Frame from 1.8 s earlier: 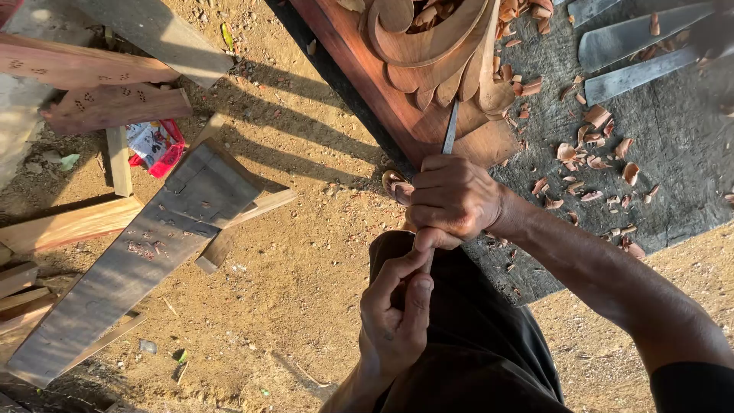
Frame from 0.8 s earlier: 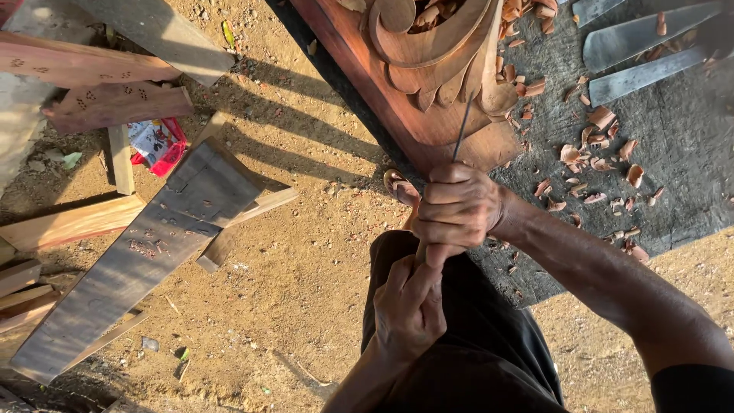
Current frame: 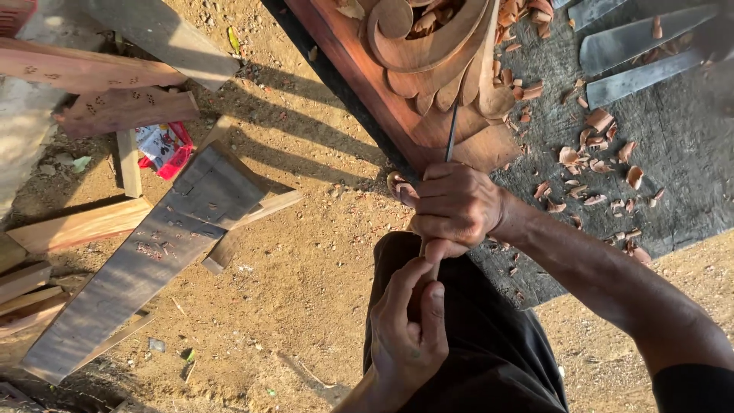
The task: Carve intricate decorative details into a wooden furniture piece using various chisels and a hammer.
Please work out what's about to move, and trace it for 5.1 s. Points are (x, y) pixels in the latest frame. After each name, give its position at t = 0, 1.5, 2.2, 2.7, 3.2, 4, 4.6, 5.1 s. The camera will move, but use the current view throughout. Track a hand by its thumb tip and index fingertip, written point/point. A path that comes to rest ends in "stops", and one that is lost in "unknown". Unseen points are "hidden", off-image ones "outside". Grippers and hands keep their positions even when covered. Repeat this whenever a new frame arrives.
narrow chisel with brown wooden handle: (439, 218) (435, 235) (426, 228) (428, 226) (428, 227) (436, 220) (437, 220) (440, 215)
left hand: (437, 285)/(427, 261) (423, 299)/(416, 275) (418, 296)/(412, 275) (416, 297)/(416, 273) (418, 304)/(417, 283) (420, 291)/(413, 272) (424, 295)/(422, 273) (420, 295)/(420, 272)
right hand: (425, 265)/(420, 223) (418, 287)/(414, 238) (403, 262)/(423, 233) (399, 257)/(420, 230) (401, 259)/(421, 233) (410, 260)/(425, 228) (409, 262)/(426, 229) (415, 256)/(440, 226)

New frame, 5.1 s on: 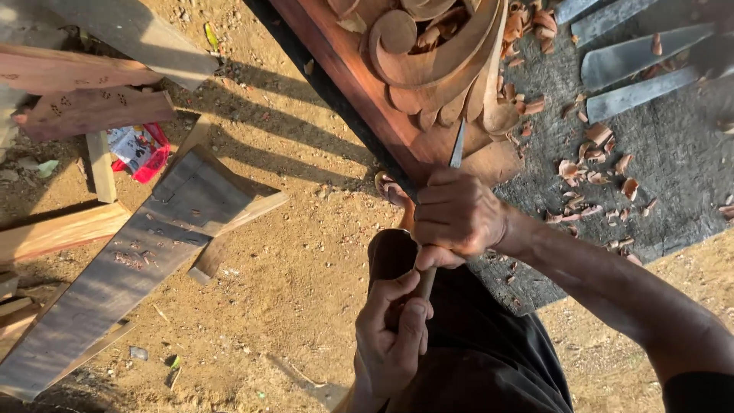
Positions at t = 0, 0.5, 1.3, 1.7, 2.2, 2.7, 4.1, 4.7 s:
narrow chisel with brown wooden handle: (438, 224) (457, 230) (465, 251) (515, 295) (493, 293) (649, 94) (609, 85) (609, 85)
wide flat chisel with dark handle: (619, 14) (619, 14) (619, 14) (619, 14) (619, 14) (619, 14) (449, 162) (388, 183)
left hand: (418, 306)/(417, 281) (427, 306)/(438, 288) (443, 322)/(441, 296) (441, 291)/(448, 280) (441, 180)/(451, 106) (413, 204)/(425, 131) (290, 136)/(342, 99) (349, 227)/(366, 186)
right hand: (414, 268)/(438, 236) (451, 301)/(439, 250) (458, 306)/(447, 258) (517, 259)/(524, 276) (541, 260)/(512, 275) (663, 119)/(663, 90) (455, 190)/(463, 159) (365, 213)/(377, 173)

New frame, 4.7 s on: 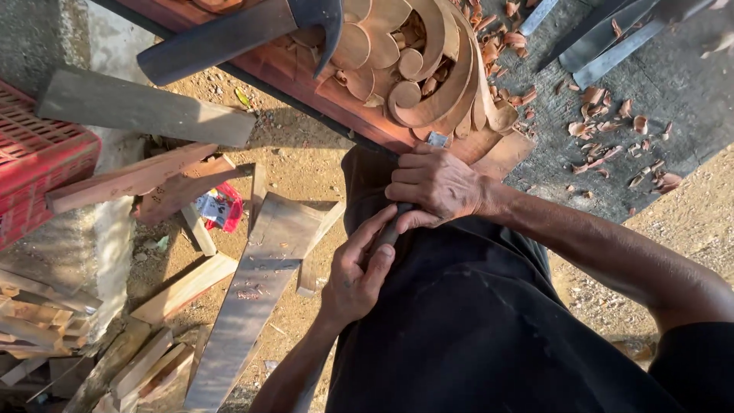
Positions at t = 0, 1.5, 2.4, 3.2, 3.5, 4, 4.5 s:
wide flat chisel with dark handle: (407, 201) (407, 179) (407, 174) (398, 187) (397, 187) (419, 180) (422, 169)
left hand: (389, 248)/(391, 210) (391, 222)/(397, 195) (389, 218)/(394, 196) (354, 230)/(360, 212) (356, 219)/(351, 224) (396, 209)/(375, 223) (402, 200)/(407, 180)
right hand: (397, 232)/(396, 196) (393, 190)/(417, 183) (390, 184)/(412, 180) (397, 159)/(413, 167) (398, 160)/(415, 169) (409, 171)/(419, 172) (399, 189)/(423, 167)

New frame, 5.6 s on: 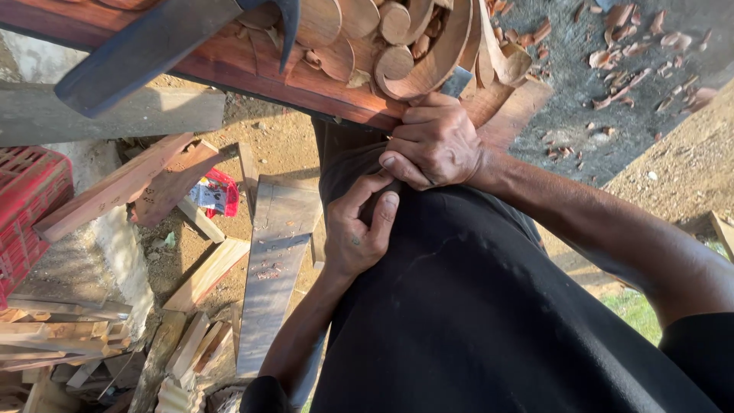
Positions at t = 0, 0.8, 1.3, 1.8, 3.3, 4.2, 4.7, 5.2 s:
wide flat chisel with dark handle: (413, 155) (415, 147) (415, 141) (417, 140) (430, 142) (436, 173) (416, 152) (418, 148)
left hand: (392, 193)/(393, 175) (393, 187)/(395, 168) (392, 186)/(394, 180) (392, 183)/(397, 172) (407, 186)/(407, 173) (414, 236)/(415, 200) (395, 212)/(399, 183) (388, 203)/(396, 179)
right hand: (382, 160)/(404, 155) (383, 149)/(404, 149) (379, 166)/(414, 152) (385, 151)/(413, 143) (395, 166)/(423, 149) (401, 184)/(392, 146) (392, 190)/(411, 156) (387, 180)/(410, 152)

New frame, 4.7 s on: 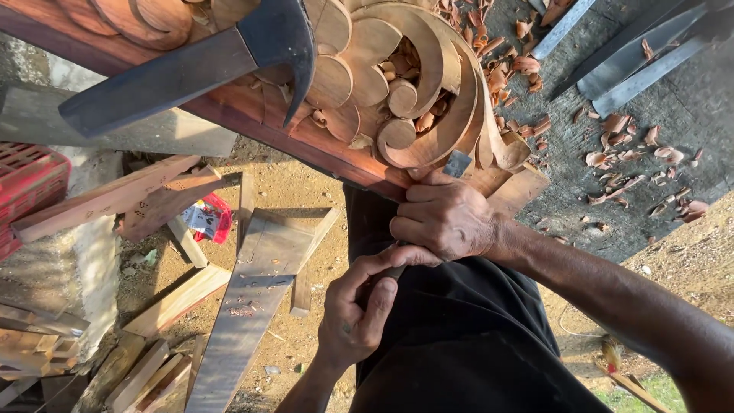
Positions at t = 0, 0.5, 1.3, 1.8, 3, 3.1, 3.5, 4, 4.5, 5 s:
wide flat chisel with dark handle: (415, 229) (418, 226) (417, 221) (418, 216) (424, 209) (423, 207) (422, 211) (420, 217) (418, 218) (463, 255)
left hand: (389, 281)/(396, 254) (384, 270)/(394, 248) (388, 264)/(395, 247) (388, 262)/(395, 249) (406, 256)/(407, 237) (403, 260)/(406, 245) (397, 257)/(403, 244) (397, 268)/(401, 258) (397, 265)/(403, 253) (422, 290)/(431, 265)
right hand: (389, 261)/(410, 233) (386, 250)/(410, 228) (384, 250)/(416, 225) (386, 237)/(416, 224) (391, 241)/(418, 221) (391, 238)/(417, 220) (389, 242)/(419, 220) (392, 248)/(416, 227) (395, 241)/(417, 221) (430, 259)/(449, 245)

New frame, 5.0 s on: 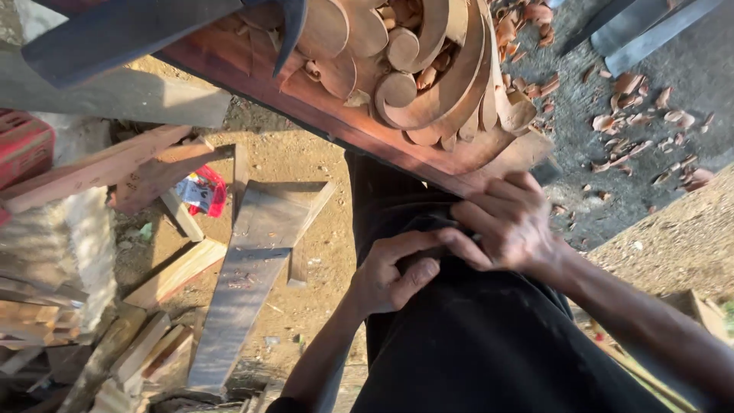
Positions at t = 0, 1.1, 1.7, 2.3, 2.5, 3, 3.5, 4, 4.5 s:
wide flat chisel with dark handle: (476, 227) (583, 296) outside hidden hidden hidden hidden outside outside
slim flat chisel with grey-brown handle: outside outside outside (464, 59) (414, 93) (224, 220) (408, 57) (414, 60) (423, 66)
claw hammer with dark handle: (166, 21) (166, 21) (166, 21) (166, 21) (166, 21) outside hidden hidden (302, 271)
left hand: (434, 265)/(443, 239) (538, 200)/(498, 132) (521, 291)/(503, 250) (182, 33)/outside (207, 17)/outside (211, 63)/outside unknown
right hand: (442, 233)/(461, 218) (600, 276)/(577, 281) outside outside unknown

